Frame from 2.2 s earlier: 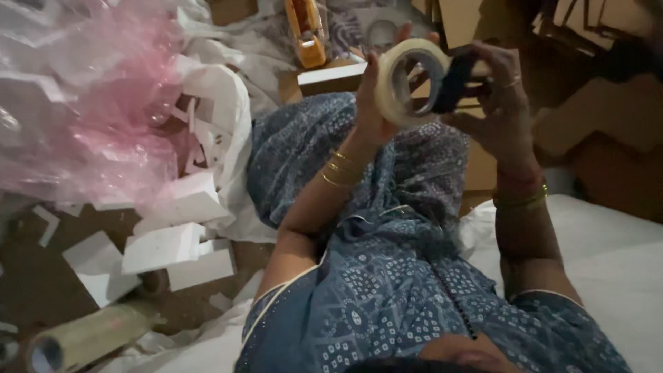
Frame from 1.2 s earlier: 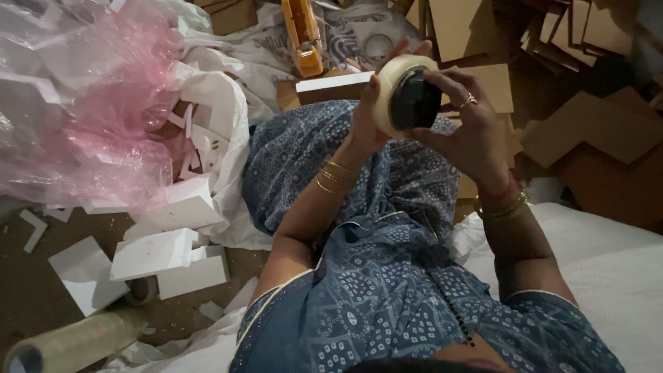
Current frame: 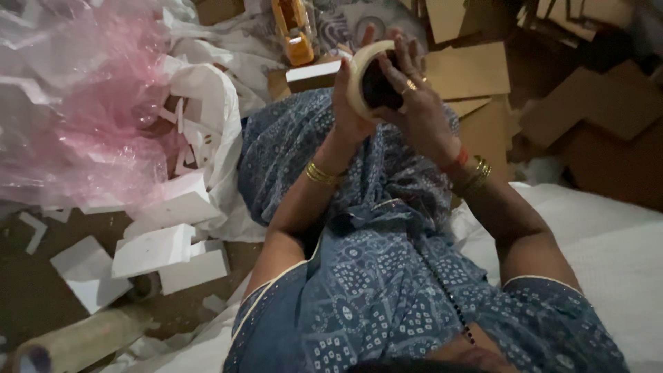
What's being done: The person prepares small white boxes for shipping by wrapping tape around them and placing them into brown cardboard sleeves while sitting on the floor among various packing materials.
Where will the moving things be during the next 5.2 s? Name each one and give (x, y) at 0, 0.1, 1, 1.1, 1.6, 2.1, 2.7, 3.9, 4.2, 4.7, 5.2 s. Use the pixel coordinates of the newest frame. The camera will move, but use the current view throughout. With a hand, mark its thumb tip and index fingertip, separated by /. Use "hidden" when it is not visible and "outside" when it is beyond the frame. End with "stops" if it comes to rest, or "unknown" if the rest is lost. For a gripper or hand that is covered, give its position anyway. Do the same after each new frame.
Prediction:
clear tape roll: (375, 81) (379, 80) (378, 99) (379, 100) (388, 93) (378, 95) (381, 99) (424, 93) (433, 93) (426, 100) (433, 86)
black plastic tape hub: (383, 83) (385, 82) (382, 103) (383, 104) (391, 93) (384, 94) (384, 97) hidden hidden (436, 102) (446, 86)
left hand: (339, 60)/(375, 25) (346, 63)/(377, 33) (362, 75)/(389, 51) (363, 76)/(387, 48) (345, 71)/(390, 50) (332, 69)/(378, 48) (333, 82)/(369, 55) (367, 80)/(352, 49) (403, 90)/(387, 53) (418, 115)/(415, 98) (398, 92)/(400, 85)
right hand: (374, 111)/(381, 55) (388, 115)/(387, 55) (386, 55)/(395, 19) (385, 56)/(394, 21) (451, 46)/(443, 14) (393, 111)/(399, 67) (406, 101)/(434, 60) (431, 99)/(422, 83) (443, 95)/(433, 78) (442, 93)/(436, 76) (450, 70)/(443, 58)

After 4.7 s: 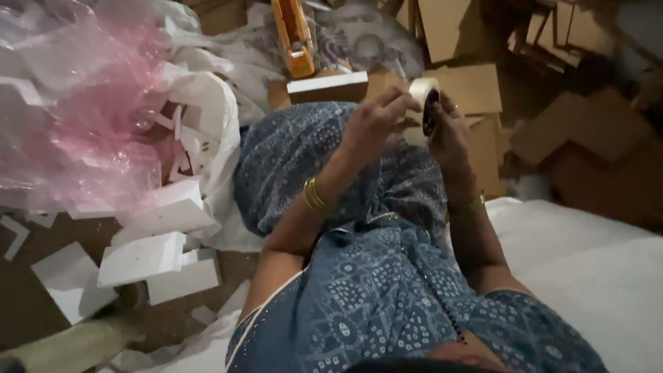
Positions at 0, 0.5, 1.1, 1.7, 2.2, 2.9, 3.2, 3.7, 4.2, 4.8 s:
clear tape roll: (423, 110) (428, 98) (396, 151) (322, 128) (241, 45) (220, 13) (219, 19) (230, 24) (248, 22) (253, 24)
black plastic tape hub: (431, 112) (441, 96) (427, 120) (382, 96) hidden hidden hidden hidden hidden hidden
left hand: (416, 125)/(414, 108) (399, 101)/(401, 94) (399, 53)/(405, 49) (359, 80)/(354, 77) (300, 67)/(300, 64) (294, 78)/(300, 75) (295, 82)/(307, 76) (299, 86)/(306, 85) (304, 85)/(305, 82) (299, 89)/(304, 86)
right hand: (437, 103)/(432, 87) (446, 81)/(440, 69) (430, 105)/(425, 88) (394, 78)/(387, 57) (344, 14)/outside outside outside (291, 4)/outside (293, 18)/outside (295, 43)/outside

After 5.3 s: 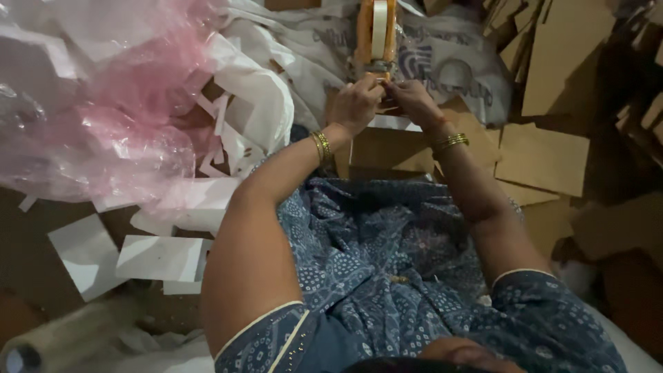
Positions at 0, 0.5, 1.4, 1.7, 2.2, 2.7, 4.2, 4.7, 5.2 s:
white block sandwiched in cardboard: (394, 143) (394, 143) (383, 134) (385, 132) (397, 130) stops
left hand: (377, 96)/(381, 92) (362, 107)/(361, 86) (346, 111)/(354, 107) (356, 117)/(358, 105) (365, 120)/(365, 101) (360, 126)/(367, 107) (363, 126)/(363, 107) (359, 122)/(361, 107) (360, 121)/(363, 107)
right hand: (387, 81)/(379, 93) (384, 89)/(379, 95) (390, 80)/(396, 84) (377, 98)/(384, 101) (370, 123)/(384, 128) (371, 131)/(379, 136) (370, 88)/(371, 90) (372, 91)/(372, 89) (367, 104)/(375, 87)

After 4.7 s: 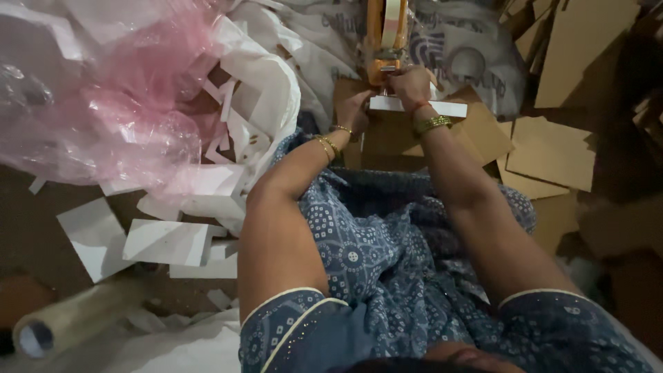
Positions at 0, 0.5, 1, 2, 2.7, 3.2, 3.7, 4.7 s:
left hand: (372, 110)/(375, 94) (374, 109)/(376, 94) (373, 108)/(377, 96) (370, 109)/(372, 98) (365, 114)/(376, 103) (368, 97)/(370, 103) (373, 107)/(381, 103) (352, 108)/(357, 108)
right hand: (387, 77)/(387, 76) (381, 91)/(390, 73) (389, 89)/(395, 83) (389, 89)/(386, 85) (388, 101)/(394, 94) (384, 112)/(380, 101) (438, 125)/(434, 106) (471, 81)/(474, 63)

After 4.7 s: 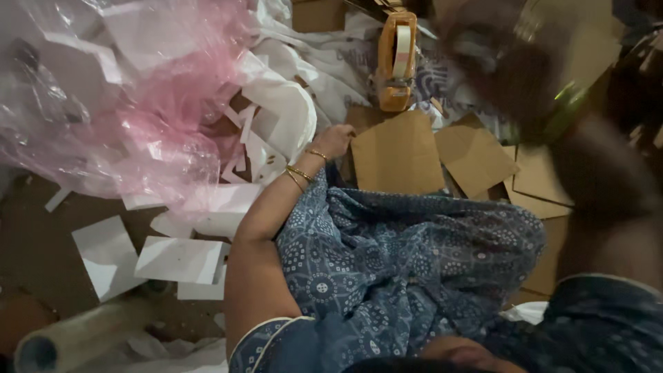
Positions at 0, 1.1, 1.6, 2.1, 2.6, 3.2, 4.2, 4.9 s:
white foam block: (218, 209) (218, 209) (218, 209) (200, 221) (198, 217) (188, 217) (376, 142) (448, 118)
brown cardboard sheet: (397, 155) (397, 155) (397, 155) (397, 155) (397, 155) (397, 155) hidden (382, 147)
pink translucent plastic bag: (126, 104) (126, 104) (144, 192) (105, 233) (190, 64) stops
left hand: (348, 136)/(352, 136) (305, 126)/(302, 111) (195, 155)/(193, 147) (162, 207)/(149, 196) (220, 206)/(211, 195) (241, 196)/(216, 177) (371, 123)/(371, 102) (361, 140)/(368, 116)
right hand: (426, 102)/(428, 88) (410, 154)/(403, 137) (398, 174)/(391, 166) (391, 179)/(387, 172) (395, 178)/(390, 168) (396, 171)/(393, 133) (408, 155)/(414, 113) (464, 128)/(483, 112)

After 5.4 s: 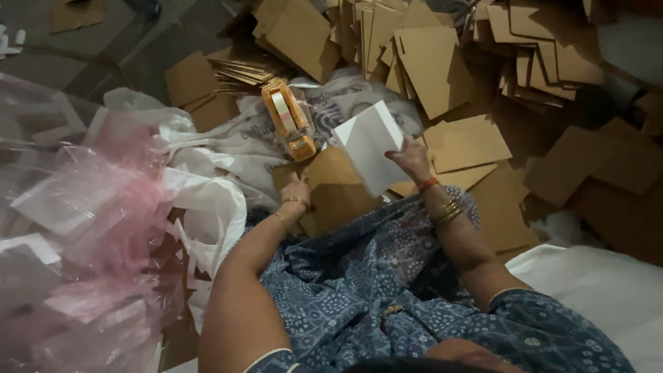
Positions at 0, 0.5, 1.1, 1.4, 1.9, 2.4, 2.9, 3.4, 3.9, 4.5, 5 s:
white foam block: (373, 147) (378, 146) (407, 111) (406, 116) (392, 131) (338, 205) (333, 199) (332, 197) (330, 193) (328, 190) (323, 176)
brown cardboard sheet: (334, 191) (337, 192) (335, 178) (329, 184) (327, 183) (320, 166) (319, 173) (321, 170) (325, 165) stops
brown cardboard sheet: (402, 168) (402, 168) (402, 168) (402, 168) (402, 168) (402, 168) (402, 168) (402, 168) (408, 167) (409, 138) (333, 205)
left hand: (309, 199)/(305, 170) (309, 195)/(299, 175) (299, 187)/(291, 173) (286, 175)/(283, 169) (293, 183)/(288, 164) (288, 169)/(288, 154) (292, 179)/(296, 173) (295, 200)/(305, 190) (298, 191)/(298, 183) stops
right hand: (386, 155)/(399, 144) (389, 154)/(403, 142) (410, 130)/(420, 117) (411, 133)/(420, 123) (409, 144)/(425, 133) (346, 199)/(334, 189) (332, 192)/(321, 173) (334, 191)/(320, 176) (358, 147)/(357, 134) (422, 139)/(425, 132) (334, 191)/(336, 187)

